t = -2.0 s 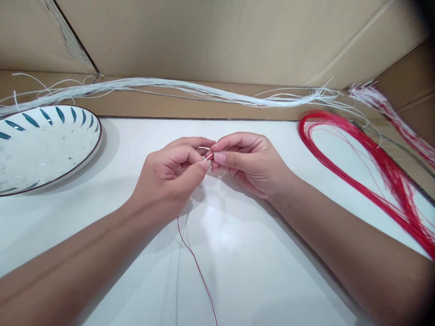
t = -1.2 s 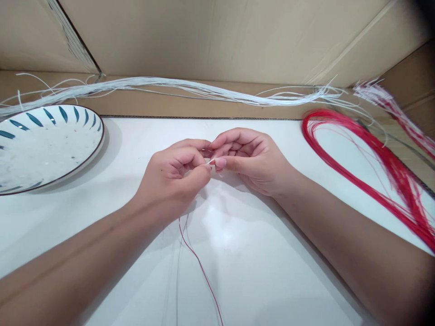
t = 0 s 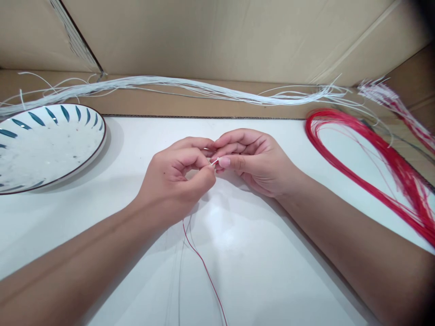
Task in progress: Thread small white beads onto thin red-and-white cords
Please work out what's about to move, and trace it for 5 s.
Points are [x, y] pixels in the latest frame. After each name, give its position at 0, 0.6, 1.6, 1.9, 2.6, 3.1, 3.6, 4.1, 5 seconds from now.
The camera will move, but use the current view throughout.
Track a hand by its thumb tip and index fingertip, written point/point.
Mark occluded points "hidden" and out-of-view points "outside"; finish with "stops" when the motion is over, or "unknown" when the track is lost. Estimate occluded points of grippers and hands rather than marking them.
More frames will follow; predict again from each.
thin red-and-white cord pair: [188, 239] [187, 240] [187, 240] [187, 240] [187, 239] [186, 238] [193, 231] [208, 229] [215, 228]
left hand: [214, 170]/[213, 183] [214, 170]/[215, 183] [215, 169]/[212, 184] [216, 168]/[214, 184] [213, 170]/[215, 185] [214, 171]/[214, 186] [215, 162]/[218, 176] [223, 159]/[228, 168] [217, 157]/[219, 168]
right hand: [218, 163]/[219, 147] [218, 162]/[220, 147] [217, 164]/[218, 148] [216, 167]/[216, 147] [218, 165]/[218, 146] [216, 170]/[215, 151] [219, 158]/[217, 143] [221, 156]/[220, 153] [210, 159]/[220, 161]

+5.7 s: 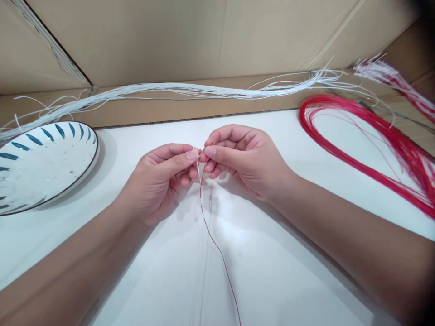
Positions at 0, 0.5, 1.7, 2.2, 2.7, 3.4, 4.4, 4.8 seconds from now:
thin red-and-white cord pair: [207, 226] [219, 226] [224, 225] [224, 226] [222, 226] [205, 231] [193, 226] [198, 230]
small white bead: [202, 152] [203, 151] [205, 157] [205, 158] [203, 157] [204, 155] [198, 165] [198, 188]
left hand: [201, 152]/[198, 155] [203, 153]/[200, 152] [206, 156]/[201, 157] [209, 157]/[202, 158] [207, 155]/[200, 154] [210, 153]/[202, 165] [204, 164]/[204, 170] [202, 181]/[203, 187]
right hand: [201, 148]/[209, 148] [200, 150]/[200, 142] [206, 162]/[223, 132] [208, 166]/[223, 132] [196, 161]/[219, 136] [199, 146]/[203, 149] [210, 141]/[215, 153] [218, 122]/[224, 135]

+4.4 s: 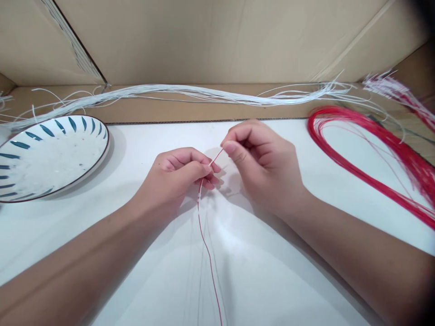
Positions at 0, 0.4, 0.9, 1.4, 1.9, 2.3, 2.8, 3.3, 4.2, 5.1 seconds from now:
thin red-and-white cord pair: [200, 228] [206, 233] [214, 253] [206, 239] [209, 240] [203, 235] [206, 233] [199, 241] [212, 236] [216, 240]
small white bead: [209, 167] [208, 190] [215, 191] hidden hidden hidden hidden hidden hidden hidden
left hand: [214, 167]/[214, 172] [212, 183]/[213, 189] [225, 188]/[216, 193] [220, 160]/[212, 164] [221, 161]/[213, 167] [219, 159]/[213, 171] [222, 166]/[217, 167] [224, 173]/[220, 177] [221, 166]/[222, 176] [221, 172]/[217, 176]
right hand: [223, 143]/[226, 156] [233, 125]/[236, 139] [239, 121]/[238, 134] [222, 135]/[218, 140] [207, 151]/[216, 157] [212, 150]/[212, 153] [216, 151]/[217, 149] [221, 163]/[220, 159] [222, 153]/[224, 154] [218, 147]/[222, 161]

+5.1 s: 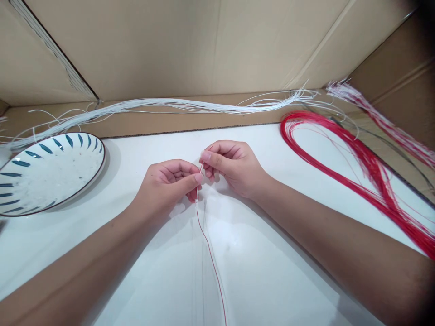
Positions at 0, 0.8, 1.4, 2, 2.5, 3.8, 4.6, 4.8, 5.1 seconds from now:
thin red-and-white cord pair: [202, 230] [196, 230] [196, 234] [196, 232] [194, 232] [191, 229] [186, 231] stops
small white bead: hidden hidden hidden hidden hidden [212, 161] [202, 158] stops
left hand: [205, 175]/[202, 179] [202, 168]/[197, 175] [205, 173]/[202, 182] [202, 168]/[199, 174] [201, 169]/[196, 174] [198, 169]/[194, 174] [199, 172]/[195, 179] [199, 174]/[193, 181] [199, 174]/[193, 183]
right hand: [199, 155]/[205, 166] [197, 158]/[202, 159] [199, 161]/[201, 164] [195, 162]/[197, 166] [193, 160]/[199, 165] [217, 163]/[209, 162] [202, 160]/[202, 155] [201, 162]/[202, 156] [200, 164]/[203, 159]

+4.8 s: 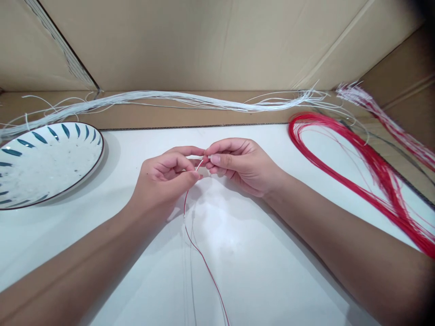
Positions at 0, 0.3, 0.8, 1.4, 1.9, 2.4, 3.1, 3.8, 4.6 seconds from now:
thin red-and-white cord pair: [188, 235] [187, 236] [186, 237] [187, 239] [188, 241] [196, 247] [188, 243] [190, 230] [194, 229]
small white bead: [209, 158] [208, 159] [206, 161] [205, 164] [204, 163] [202, 166] hidden hidden hidden
left hand: [205, 173]/[198, 180] [204, 173]/[198, 182] [203, 175]/[197, 183] [203, 177]/[199, 187] [202, 178]/[199, 187] [206, 177]/[199, 181] [204, 161]/[197, 167] [207, 165]/[197, 167] [206, 168]/[200, 177]
right hand: [208, 160]/[209, 153] [207, 162]/[210, 157] [206, 164]/[210, 158] [205, 168]/[208, 159] [205, 167]/[207, 157] [201, 172]/[196, 157] [198, 165]/[194, 161] [201, 147]/[200, 146] [232, 164]/[229, 164]

